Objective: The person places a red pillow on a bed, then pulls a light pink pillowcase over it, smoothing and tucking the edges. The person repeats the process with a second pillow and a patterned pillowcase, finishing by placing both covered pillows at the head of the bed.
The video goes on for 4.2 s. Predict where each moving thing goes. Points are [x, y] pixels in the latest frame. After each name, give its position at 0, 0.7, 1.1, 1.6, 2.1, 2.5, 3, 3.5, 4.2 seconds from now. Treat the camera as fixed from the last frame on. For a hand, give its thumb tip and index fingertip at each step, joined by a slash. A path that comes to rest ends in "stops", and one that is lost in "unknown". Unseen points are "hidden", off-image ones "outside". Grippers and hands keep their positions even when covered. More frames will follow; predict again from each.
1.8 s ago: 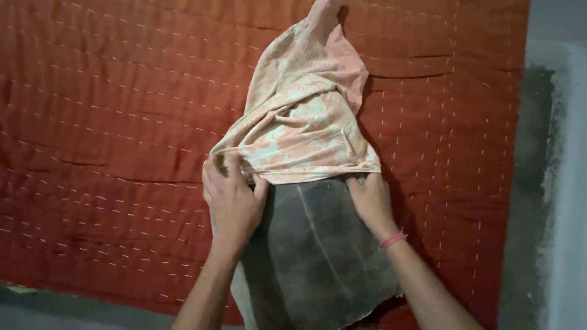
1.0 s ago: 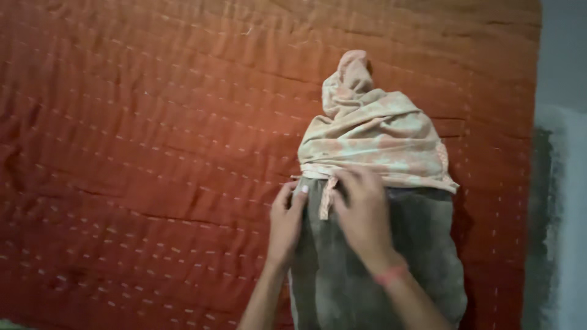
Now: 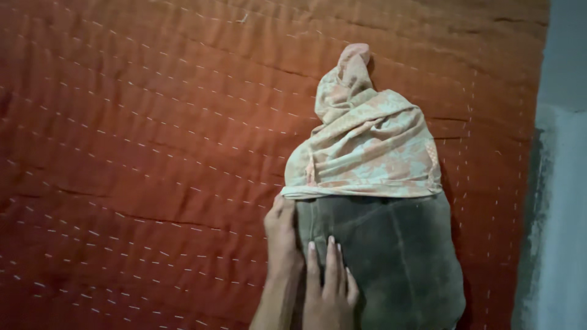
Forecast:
grey pillow: [376, 243] [407, 246] [419, 247] [411, 267] [362, 262] [353, 270] [339, 272] [339, 265] [342, 272]
peach and white patterned pillowcase: [367, 142] [395, 131] [398, 130] [408, 112] [357, 132] [347, 139] [361, 155] [367, 156] [343, 158]
left hand: [292, 202]/[299, 194] [351, 163]/[345, 149] [341, 157]/[345, 150] [407, 190]/[390, 166] [354, 199]/[341, 181] [368, 184]/[366, 174] [427, 250]/[434, 232] [459, 254]/[457, 255] [296, 183]/[294, 172]
right hand: [310, 273]/[313, 239] [340, 253]/[378, 213] [339, 237]/[391, 172] [435, 250]/[424, 195] [439, 224]/[449, 205] [412, 204]/[413, 195] [421, 258]/[429, 239] [389, 265]/[390, 243] [398, 258]/[417, 252]

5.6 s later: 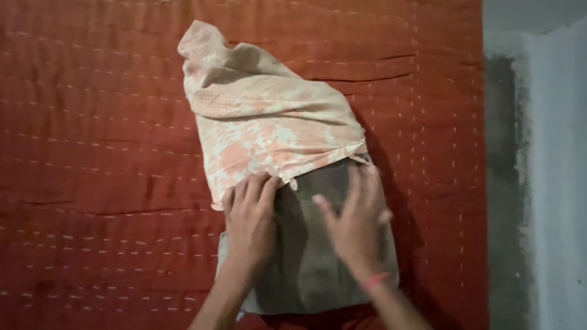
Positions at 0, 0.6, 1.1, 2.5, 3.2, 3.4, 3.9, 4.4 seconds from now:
grey pillow: [303, 234] [307, 238] [320, 262] [288, 241] [289, 245] [307, 244] [324, 254] [290, 244]
peach and white patterned pillowcase: [271, 119] [286, 124] [288, 144] [253, 138] [237, 137] [241, 143] [260, 152] [263, 141]
left hand: [269, 203]/[274, 178] [383, 158]/[379, 159] [312, 236]/[318, 222] [199, 234]/[205, 217] [225, 253]/[226, 226] [243, 252]/[252, 225] [303, 220]/[292, 216] [387, 182]/[390, 183]
right hand: [319, 199]/[355, 171] [363, 203]/[360, 186] [357, 222]/[356, 202] [219, 262]/[228, 225] [289, 223]/[296, 212] [340, 211]/[370, 189] [351, 227]/[358, 201] [343, 217]/[343, 200]

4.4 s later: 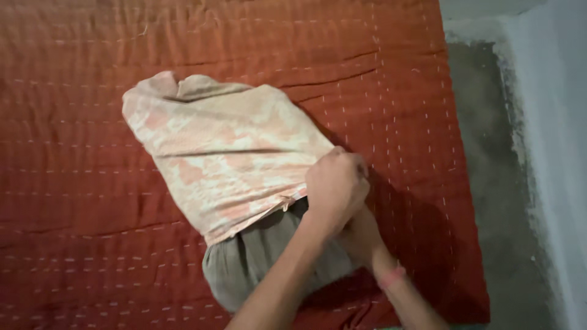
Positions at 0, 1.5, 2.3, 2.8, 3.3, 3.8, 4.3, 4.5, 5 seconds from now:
grey pillow: [275, 252] [282, 213] [350, 183] [324, 222] [295, 263] [220, 270] hidden [102, 187] [194, 297]
peach and white patterned pillowcase: [234, 154] [222, 135] [231, 170] [245, 183] [238, 187] [160, 191] outside hidden [126, 272]
left hand: [359, 178]/[362, 178] [213, 263]/[211, 255] [332, 175]/[325, 159] [357, 228]/[359, 218] [235, 283]/[206, 267] [58, 297]/[59, 278] unknown
right hand: [327, 219]/[325, 202] [257, 228]/[249, 222] [348, 191]/[337, 182] [353, 207]/[341, 208] [332, 195]/[338, 182] [337, 163]/[318, 148] unknown

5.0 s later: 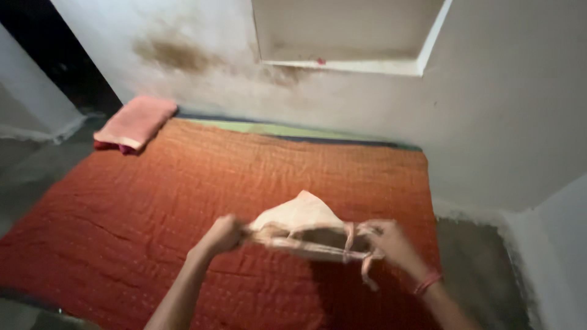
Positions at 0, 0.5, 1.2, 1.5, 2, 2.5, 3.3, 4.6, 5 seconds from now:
peach and white patterned pillowcase: [303, 225] [307, 265] [309, 260] [312, 257] [283, 248] [176, 262] outside outside [5, 161]
left hand: [243, 234]/[241, 233] [263, 290]/[259, 283] [285, 285]/[266, 274] [289, 274]/[266, 274] [261, 245]/[250, 242] [149, 249]/[149, 246] outside outside [18, 166]/[20, 171]
right hand: [362, 229]/[357, 227] [338, 287]/[340, 290] [338, 284]/[353, 282] [334, 273]/[335, 277] [310, 247]/[310, 251] [217, 242]/[224, 245] [23, 227]/[49, 219] outside/[15, 182] [44, 167]/[63, 168]

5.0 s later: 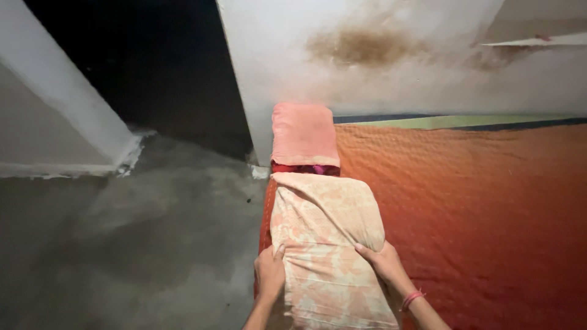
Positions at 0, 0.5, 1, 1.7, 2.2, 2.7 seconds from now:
peach and white patterned pillowcase: [328, 252] [308, 224] [308, 223] [310, 235] stops
left hand: [283, 248]/[279, 253] [281, 242]/[270, 225] [286, 263]/[270, 253] [284, 234]/[278, 217] [317, 237]/[309, 212] [362, 302]/[355, 257]
right hand: [358, 247]/[358, 239] [342, 247]/[349, 225] [347, 255]/[360, 248] [362, 252]/[373, 241] [404, 248]/[423, 236] outside

